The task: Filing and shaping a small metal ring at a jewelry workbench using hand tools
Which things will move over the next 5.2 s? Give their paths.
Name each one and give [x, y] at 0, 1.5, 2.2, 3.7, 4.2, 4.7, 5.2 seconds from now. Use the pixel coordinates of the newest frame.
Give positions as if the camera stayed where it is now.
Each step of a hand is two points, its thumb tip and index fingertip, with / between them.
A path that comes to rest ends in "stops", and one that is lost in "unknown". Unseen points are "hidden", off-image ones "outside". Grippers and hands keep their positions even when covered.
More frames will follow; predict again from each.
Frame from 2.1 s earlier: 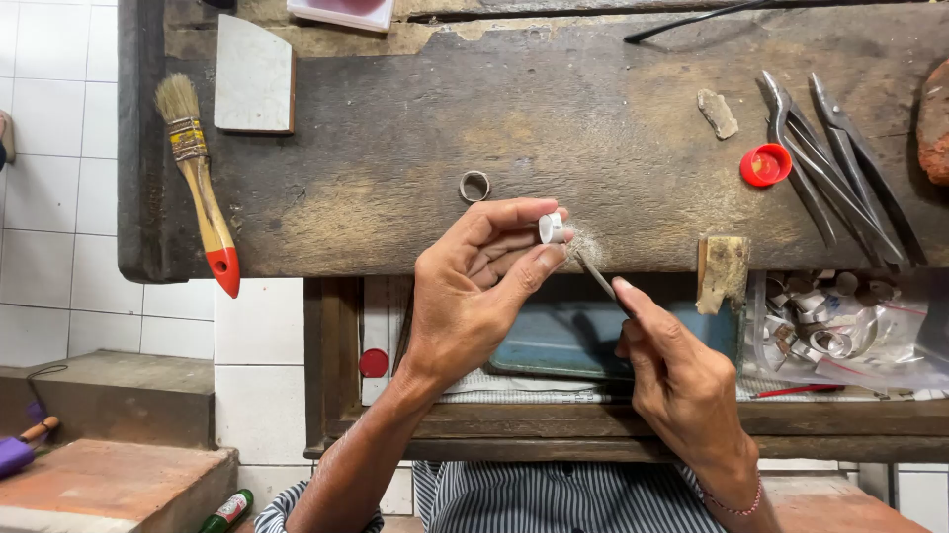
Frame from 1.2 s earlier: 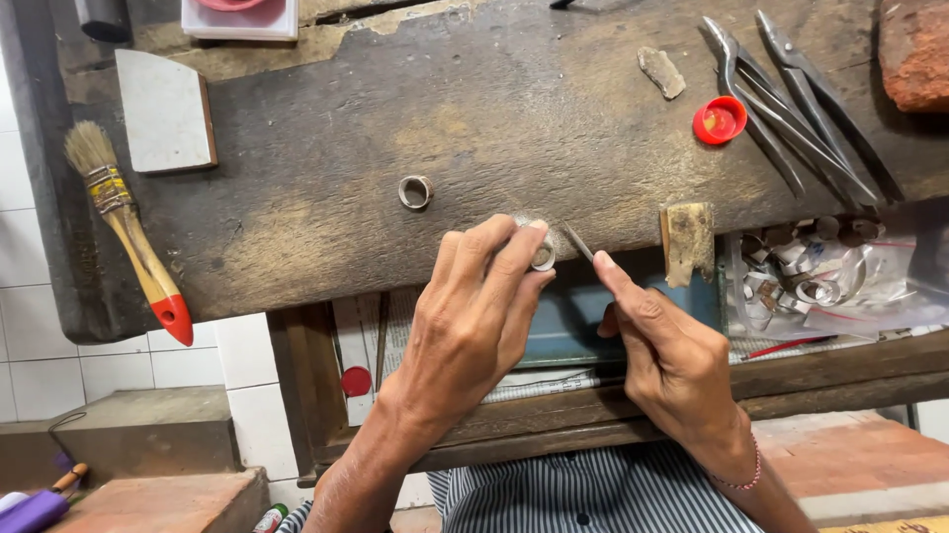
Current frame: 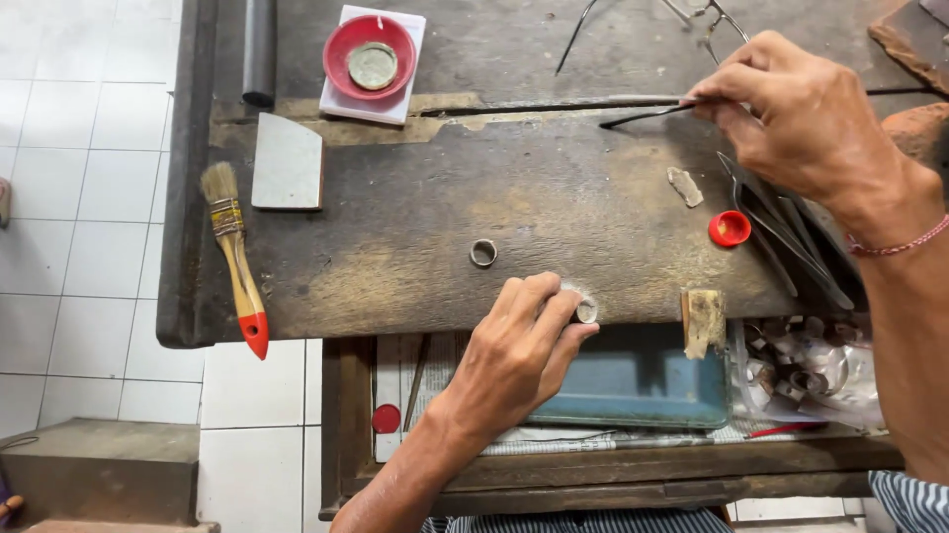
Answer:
needle file with red handle: hidden [623, 340] [606, 333] [599, 313] [596, 301] [594, 300] [603, 323]
thin black-armed eyeglasses: [685, 52] [560, 120] stops
left hand: [590, 324]/[576, 306] [588, 325]/[577, 300] [592, 321]/[577, 302] [602, 305]/[575, 327] [606, 309]/[582, 320] [598, 320]/[584, 300] [600, 315]/[583, 300]
right hand: [708, 106]/[692, 98] [647, 384]/[642, 344] [634, 385]/[620, 344] [635, 364]/[619, 326] [631, 356]/[618, 315] [635, 355]/[620, 318] [645, 375]/[627, 335]

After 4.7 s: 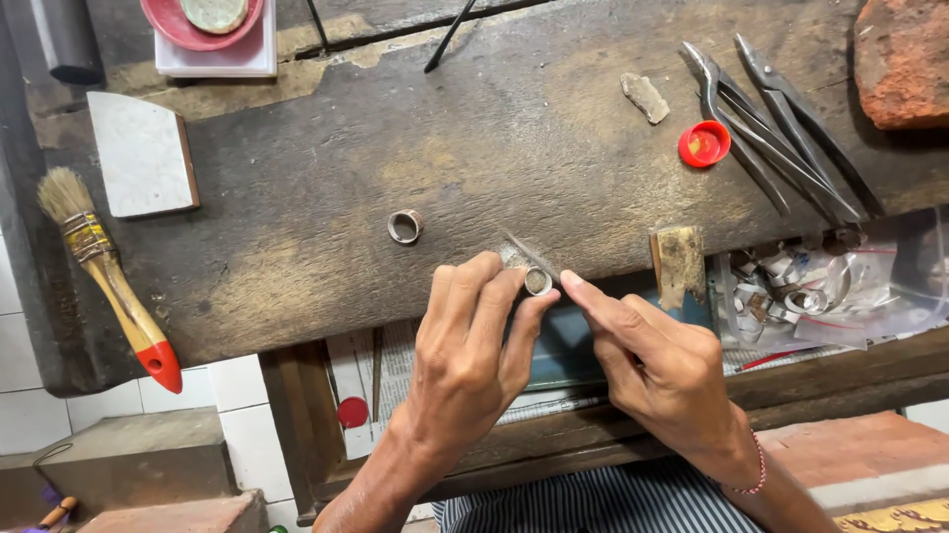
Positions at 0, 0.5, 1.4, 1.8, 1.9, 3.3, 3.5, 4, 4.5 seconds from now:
needle file with red handle: [544, 265] [558, 291] [568, 264] [533, 255] [553, 271] [543, 261] [538, 264] [557, 283] [560, 300]
right hand: [598, 324]/[575, 284] [612, 345]/[586, 303] [621, 323]/[596, 283] [588, 313]/[564, 271] [613, 331]/[584, 293] [596, 321]/[571, 283] [591, 332]/[567, 288] [596, 346]/[579, 304] [612, 362]/[592, 320]

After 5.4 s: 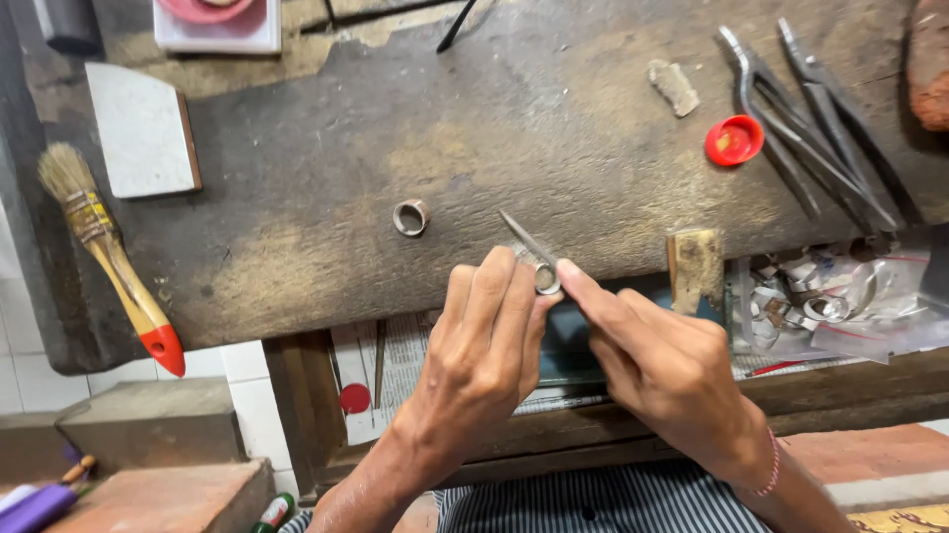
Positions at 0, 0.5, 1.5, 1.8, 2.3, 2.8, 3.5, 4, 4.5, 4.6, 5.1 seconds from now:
silver ring: [546, 278] [547, 279] [544, 282] [547, 279] [552, 283] [548, 281] [551, 292] [583, 315] [580, 312] [582, 316] [589, 321]
needle file with red handle: [540, 249] [542, 251] [541, 252] [557, 272] [551, 267] [542, 252] [633, 256] [600, 290] [598, 298] [596, 298] [606, 290]
left hand: [550, 298]/[535, 278] [549, 298]/[538, 277] [547, 299]/[536, 284] [547, 293]/[535, 272] [546, 292]/[537, 273] [546, 298]/[538, 280] [548, 315]/[531, 281] [570, 343]/[572, 299] [565, 344]/[563, 296] [571, 347]/[562, 302] [568, 346]/[556, 322]
right hand: [590, 320]/[569, 271] [594, 318]/[571, 270] [600, 322]/[577, 278] [605, 347]/[585, 300] [601, 342]/[579, 294] [591, 321]/[570, 272] [652, 312]/[635, 266] [608, 322]/[618, 314] [608, 332]/[612, 315] [603, 332]/[611, 318] [619, 321]/[619, 306]

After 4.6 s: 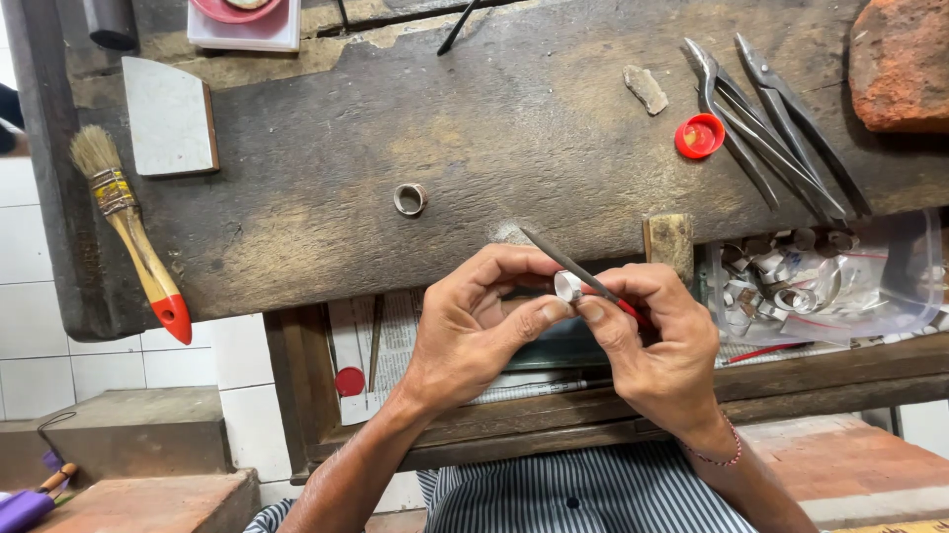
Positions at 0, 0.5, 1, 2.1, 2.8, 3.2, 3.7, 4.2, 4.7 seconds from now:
silver ring: [568, 286] [574, 290] [571, 300] [505, 256] [506, 254] [504, 255] [500, 252] [500, 252] [518, 261]
needle file with red handle: [581, 272] [590, 266] [597, 261] [553, 249] [551, 249] [549, 246] [549, 244] [550, 244] [609, 253]
left hand: [557, 311]/[550, 270] [554, 308]/[544, 287] [566, 324]/[574, 276] [511, 285]/[504, 233] [513, 285]/[505, 233] [509, 282]/[503, 236] [510, 277]/[493, 224] [508, 279]/[494, 223] [527, 294]/[516, 246]
right hand: [588, 303]/[595, 291] [602, 293]/[603, 281] [607, 293]/[613, 272] [573, 293]/[571, 263] [571, 293]/[570, 263] [570, 293]/[572, 261] [571, 293]/[573, 261] [570, 294]/[574, 260] [631, 295]/[625, 265]

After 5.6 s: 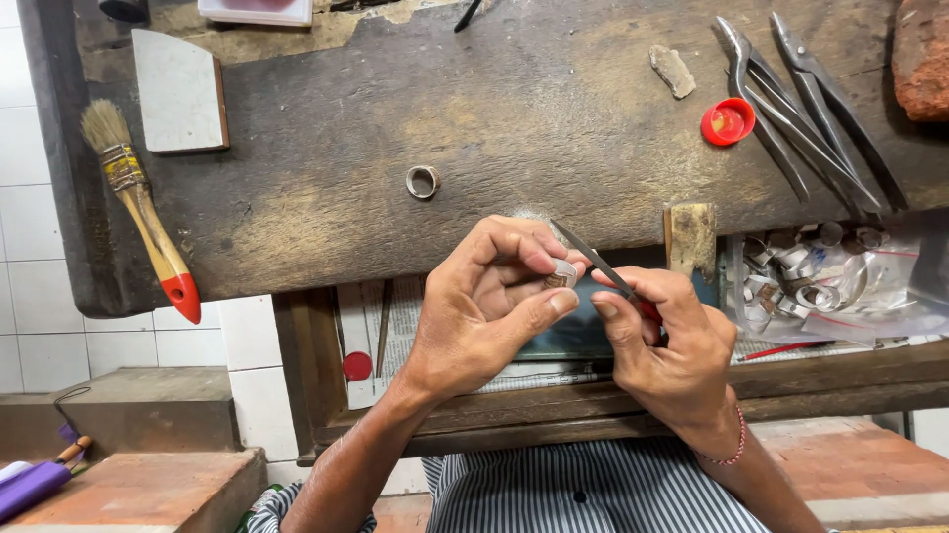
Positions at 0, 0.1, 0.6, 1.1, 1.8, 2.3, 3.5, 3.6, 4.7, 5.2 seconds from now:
silver ring: [562, 274] [561, 273] [560, 272] [559, 271] [555, 258] [534, 236] [532, 232] [531, 231] [535, 227] [530, 222]
needle file with red handle: [602, 266] [600, 267] [597, 267] [594, 266] [600, 259] [599, 250] [569, 263] [566, 266] [572, 244] [546, 244]
left hand: [570, 302]/[543, 272] [570, 299]/[541, 273] [570, 299]/[545, 277] [571, 299]/[544, 278] [567, 284]/[548, 271] [547, 263]/[537, 249] [535, 249]/[519, 221] [535, 245]/[520, 222] [540, 238]/[520, 225] [534, 234]/[514, 229]
right hand: [604, 300]/[611, 278] [605, 300]/[609, 278] [605, 297]/[609, 275] [606, 295]/[610, 273] [614, 295]/[619, 267] [620, 299]/[625, 251] [612, 321]/[596, 276] [614, 320]/[594, 277] [619, 302]/[600, 255] [610, 288]/[570, 252]

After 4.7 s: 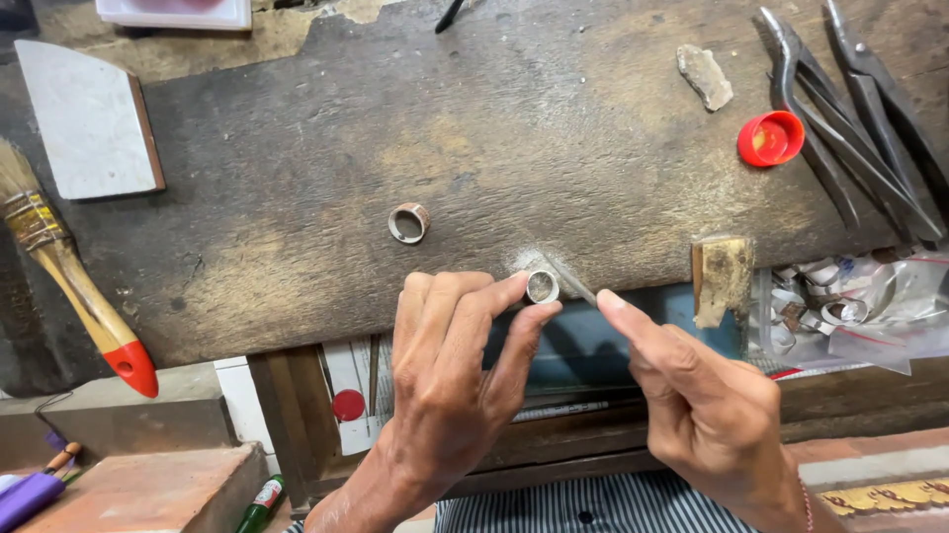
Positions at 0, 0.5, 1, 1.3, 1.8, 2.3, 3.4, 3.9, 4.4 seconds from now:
needle file with red handle: [581, 289] [551, 290] [575, 307] [546, 266] [539, 268] [551, 286] [559, 296] [561, 301] [565, 302]
left hand: [548, 300]/[523, 286] [540, 298]/[516, 291] [544, 297]/[520, 295] [545, 300]/[518, 299] [541, 300]/[518, 301] [536, 299]/[512, 301] stops
right hand: [637, 356]/[615, 304] [627, 342]/[581, 305] [654, 362]/[606, 326] [621, 326]/[580, 285] [614, 321]/[568, 283] [623, 333]/[574, 300] [634, 343]/[582, 309] [638, 352]/[588, 317] [639, 354]/[592, 318]

